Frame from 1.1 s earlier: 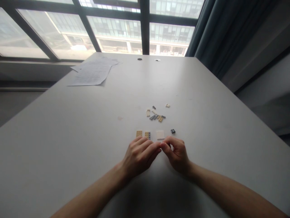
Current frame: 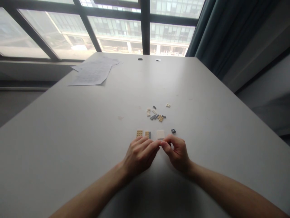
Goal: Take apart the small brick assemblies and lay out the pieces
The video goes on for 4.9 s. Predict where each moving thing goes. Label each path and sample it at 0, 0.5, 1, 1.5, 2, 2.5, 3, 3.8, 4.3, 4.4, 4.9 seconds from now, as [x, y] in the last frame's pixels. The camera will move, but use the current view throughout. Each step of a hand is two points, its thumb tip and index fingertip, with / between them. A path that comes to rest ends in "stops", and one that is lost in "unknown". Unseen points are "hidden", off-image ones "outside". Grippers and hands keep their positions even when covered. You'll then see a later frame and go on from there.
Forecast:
narrow tan brick strip: hidden hidden hidden [161, 144] [161, 141] [158, 141] [158, 143] [163, 149] [162, 149] [159, 148] [131, 138]
left hand: [157, 148]/[161, 146] [157, 148]/[161, 145] [157, 148]/[161, 146] [157, 148]/[161, 144] [155, 145]/[158, 142] [155, 144]/[156, 142] [155, 140]/[152, 146] [139, 146]/[139, 148] [132, 139]/[132, 134] [131, 139]/[132, 133] [119, 139]/[125, 131]
right hand: [163, 143]/[164, 149] [163, 143]/[164, 149] [163, 143]/[164, 149] [163, 143]/[163, 147] [159, 145]/[160, 143] [160, 141]/[160, 145] [160, 145]/[159, 144] [166, 157]/[159, 144] [166, 155]/[158, 144] [162, 154]/[157, 141] [131, 146]/[131, 132]

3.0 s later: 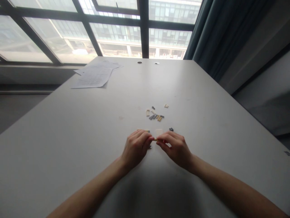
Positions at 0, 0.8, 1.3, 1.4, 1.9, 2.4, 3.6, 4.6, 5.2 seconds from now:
narrow tan brick strip: [156, 140] [161, 146] [160, 147] [158, 145] [131, 137] [132, 137] [132, 135] stops
small white brick assembly: [166, 106] [166, 106] [166, 106] [166, 106] [166, 106] [166, 106] [166, 106] [165, 107] [159, 138]
left hand: [153, 137]/[151, 143] [139, 143]/[138, 145] [132, 137]/[132, 133] [131, 137]/[132, 132] [120, 137]/[125, 130] [129, 141]/[130, 132] [134, 140]/[134, 130] [132, 140]/[131, 128] [155, 144]/[160, 142]
right hand: [158, 142]/[157, 141] [164, 154]/[158, 142] [164, 153]/[157, 142] [161, 151]/[155, 140] [131, 144]/[131, 131] [139, 142]/[139, 128] [136, 141]/[135, 132] [165, 107]/[164, 108] [159, 139]/[161, 139]

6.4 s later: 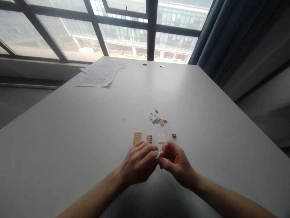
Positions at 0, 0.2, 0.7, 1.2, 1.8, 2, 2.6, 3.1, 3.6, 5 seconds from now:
small white brick assembly: [159, 155] [159, 157] [158, 164] [169, 153] [162, 151] stops
cream and white brick assembly: [151, 116] [151, 116] [151, 116] [151, 116] [151, 116] [151, 116] [150, 115] [151, 116] [167, 143] [167, 146]
left hand: [155, 160]/[159, 159] [153, 159]/[157, 162] [155, 163]/[156, 167] [145, 148]/[147, 150] [141, 135]/[140, 136] [149, 127]/[148, 121] [151, 117]/[151, 114] [150, 118]/[151, 118] [163, 147]/[165, 146] [164, 156]/[171, 158]
right hand: [158, 160]/[163, 155] [159, 162]/[161, 156] [167, 167]/[159, 169] [172, 155]/[171, 154] [165, 153]/[162, 148] [164, 153]/[161, 147] [163, 151]/[161, 147] [163, 151]/[162, 148] [175, 140]/[166, 143] [169, 149]/[168, 145]

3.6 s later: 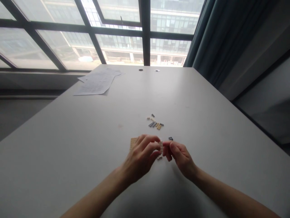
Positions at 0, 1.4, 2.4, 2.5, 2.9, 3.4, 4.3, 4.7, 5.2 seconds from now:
cream and white brick assembly: [161, 147] [162, 151] [166, 156] [166, 153] [163, 151] hidden hidden [132, 161] [132, 161]
left hand: [158, 152]/[160, 151] [159, 161]/[166, 163] [161, 162]/[165, 157] [161, 161]/[166, 156] [159, 158]/[166, 152] [162, 164]/[168, 158] [135, 167]/[134, 167] [132, 164]/[131, 166] [131, 164]/[131, 165]
right hand: [170, 144]/[161, 148] [164, 154]/[163, 149] [163, 160]/[161, 159] [163, 159]/[163, 160] [164, 156]/[164, 154] [165, 159]/[160, 161] [166, 142]/[165, 138] [160, 131]/[160, 127] [158, 129]/[159, 127]

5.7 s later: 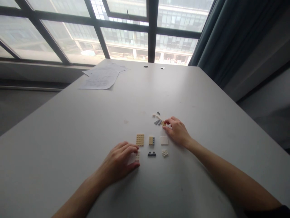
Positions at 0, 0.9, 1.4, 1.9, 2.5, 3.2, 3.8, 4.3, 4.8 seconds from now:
small tan brick block: [164, 125] [167, 153] [163, 159] [166, 156] [163, 158] [165, 160] [161, 161] [162, 157] [174, 139]
left hand: [138, 161]/[137, 155] [163, 164]/[167, 159] [159, 158]/[162, 158] [161, 160]/[165, 159] [158, 163]/[162, 163] [162, 167]/[167, 160] [164, 163]/[166, 159] [163, 160]/[162, 154] [154, 151]/[150, 143]
right hand: [165, 126]/[164, 125] [166, 152]/[164, 161] [161, 164]/[162, 163] [167, 157]/[166, 156] [165, 162]/[161, 157] [166, 162]/[168, 165] [162, 166]/[162, 165] [165, 161]/[166, 157] [175, 144]/[174, 137]

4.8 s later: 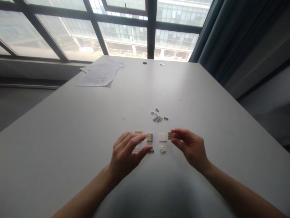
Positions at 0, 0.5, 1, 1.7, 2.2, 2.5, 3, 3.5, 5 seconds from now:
small tan brick block: [171, 136] [174, 149] [171, 149] [171, 149] [171, 149] [171, 149] [171, 149] [171, 149] hidden
tiny tan brick piece: [161, 119] [161, 119] [161, 119] [162, 119] [162, 119] [166, 118] [169, 142] [169, 142] [171, 143]
left hand: [151, 147]/[147, 139] [141, 151]/[143, 148] [142, 149]/[144, 148] [162, 119]/[162, 119] [160, 119]/[160, 119] [164, 119]/[164, 120] [165, 144]/[166, 147] [165, 143]/[166, 144] [170, 148]/[170, 149]
right hand: [172, 141]/[172, 133] [175, 152]/[173, 148] [173, 151]/[170, 145] [174, 147]/[171, 143] [174, 147]/[171, 143] [177, 145]/[174, 141] [170, 140]/[169, 147] [171, 139]/[170, 146] [170, 149]/[168, 142]

